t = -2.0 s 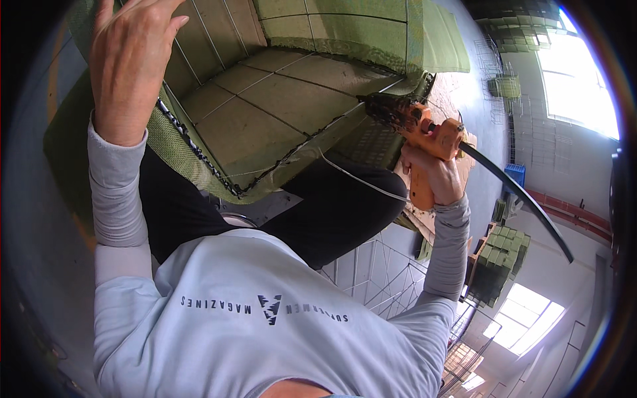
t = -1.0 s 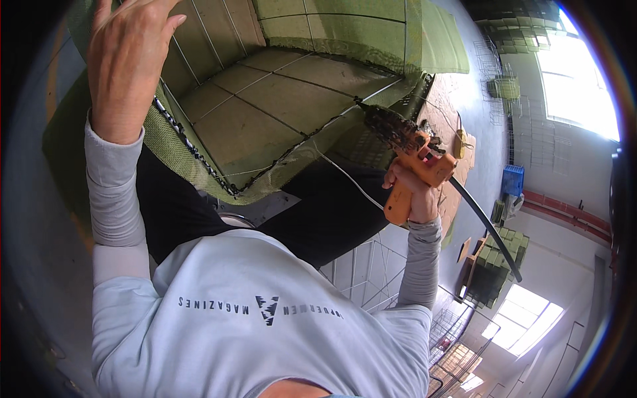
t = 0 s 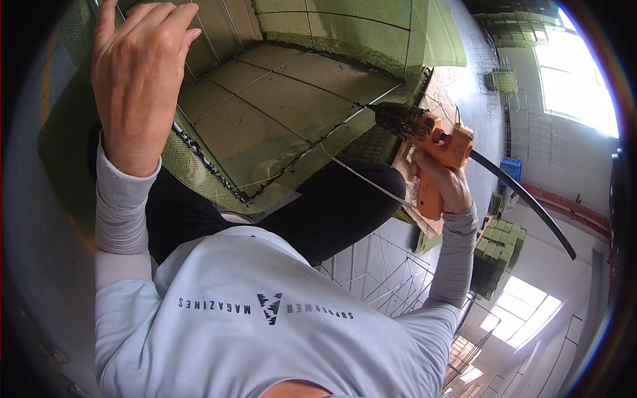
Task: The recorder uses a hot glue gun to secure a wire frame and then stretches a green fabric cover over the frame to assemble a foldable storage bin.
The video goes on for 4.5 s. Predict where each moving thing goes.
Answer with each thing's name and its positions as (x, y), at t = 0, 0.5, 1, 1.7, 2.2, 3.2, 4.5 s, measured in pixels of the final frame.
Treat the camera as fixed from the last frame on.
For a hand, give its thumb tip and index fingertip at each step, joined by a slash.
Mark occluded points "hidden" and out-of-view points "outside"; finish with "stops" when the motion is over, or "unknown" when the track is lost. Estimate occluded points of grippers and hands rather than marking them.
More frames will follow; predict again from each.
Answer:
orange hot glue gun: (434, 139) (425, 151) (413, 162) (409, 168) (409, 167) (400, 174) (416, 154)
right hand: (417, 156)/(415, 152) (410, 167)/(407, 163) (398, 177)/(394, 174) (391, 184)/(388, 180) (394, 181)/(391, 175) (381, 194)/(379, 187) (399, 168)/(395, 163)

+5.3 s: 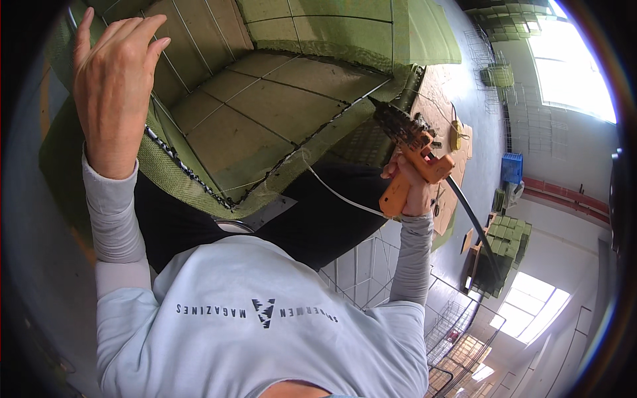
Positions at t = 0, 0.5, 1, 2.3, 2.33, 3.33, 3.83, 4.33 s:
orange hot glue gun: (417, 146) (412, 147) (411, 146) (418, 138) (418, 138) (428, 120) (430, 116) (429, 113)
right hand: (399, 159)/(396, 156) (396, 163)/(393, 157) (395, 162)/(391, 158) (402, 148)/(398, 145) (403, 147)/(399, 144) (412, 130)/(408, 127) (412, 125)/(411, 121) (411, 121)/(412, 118)

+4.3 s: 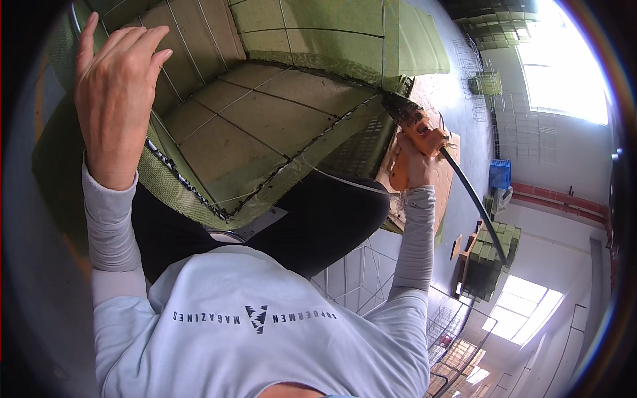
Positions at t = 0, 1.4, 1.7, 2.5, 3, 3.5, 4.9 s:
orange hot glue gun: (417, 126) (425, 121) (425, 116) (428, 105) (431, 101) (433, 95) (434, 92)
right hand: (400, 135)/(401, 132) (408, 131)/(409, 128) (412, 127)/(418, 117) (413, 119)/(417, 112) (411, 115)/(416, 106) (412, 108)/(417, 99) (413, 103)/(413, 100)

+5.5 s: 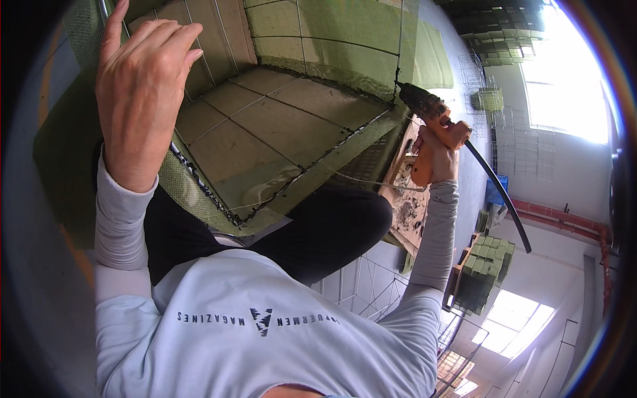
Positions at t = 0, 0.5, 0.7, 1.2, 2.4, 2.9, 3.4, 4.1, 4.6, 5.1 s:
orange hot glue gun: (439, 119) (438, 123) (438, 128) (440, 126) (433, 151) (430, 150) (427, 152) (420, 158) (421, 157) (426, 160)
right hand: (422, 127)/(421, 121) (420, 133)/(421, 127) (421, 135)/(422, 132) (425, 134)/(425, 130) (417, 160)/(419, 153) (416, 158)/(414, 151) (412, 162)/(412, 157) (407, 169)/(406, 162) (408, 169)/(407, 164) (408, 171)/(407, 167)

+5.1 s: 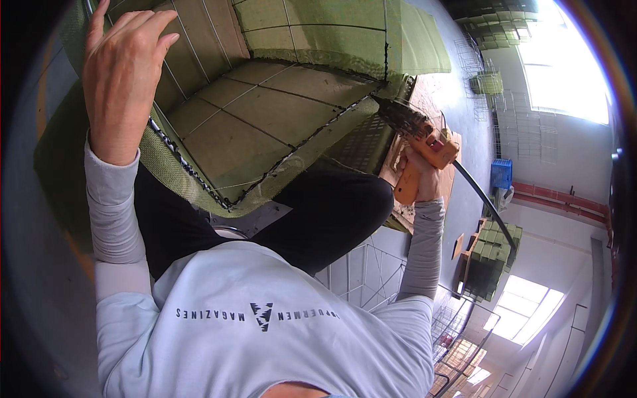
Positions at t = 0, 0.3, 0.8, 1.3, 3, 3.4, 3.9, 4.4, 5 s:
orange hot glue gun: (422, 133) (409, 143) (406, 144) (411, 141) (414, 184) (415, 166) stops
green fabric wire-frame bin: (249, 106) (249, 107) (247, 105) (248, 104) (213, 5) outside outside (257, 14) (254, 20)
right hand: (405, 149)/(404, 145) (397, 157)/(395, 152) (393, 162)/(390, 158) (394, 157)/(392, 153) (403, 175)/(399, 175) (363, 26)/(348, 23) outside (419, 99)/(391, 76) (427, 91)/(411, 76)

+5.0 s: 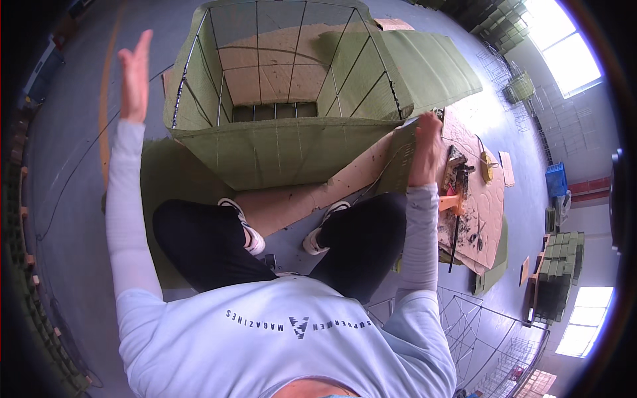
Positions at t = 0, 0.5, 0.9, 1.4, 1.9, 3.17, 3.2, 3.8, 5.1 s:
green fabric wire-frame bin: (284, 97) (279, 92) (277, 90) (282, 89) (274, 93) (282, 85) (282, 84) (286, 82) (312, 90)
left hand: (124, 56)/(146, 36) (288, 155)/(300, 131) (300, 144)/(300, 116) (327, 136)/(309, 131) (274, 149)/(266, 106) (264, 111)/(257, 112) (268, 113)/(259, 92) (338, 152)/(301, 135) (377, 141)/(340, 121)
right hand: (436, 124)/(424, 113) (324, 147)/(323, 117) (313, 128)/(323, 117) (308, 119)/(325, 130) (278, 139)/(301, 120) (250, 145)/(259, 115) (257, 138)/(266, 105) (330, 136)/(367, 135) (368, 147)/(374, 107)

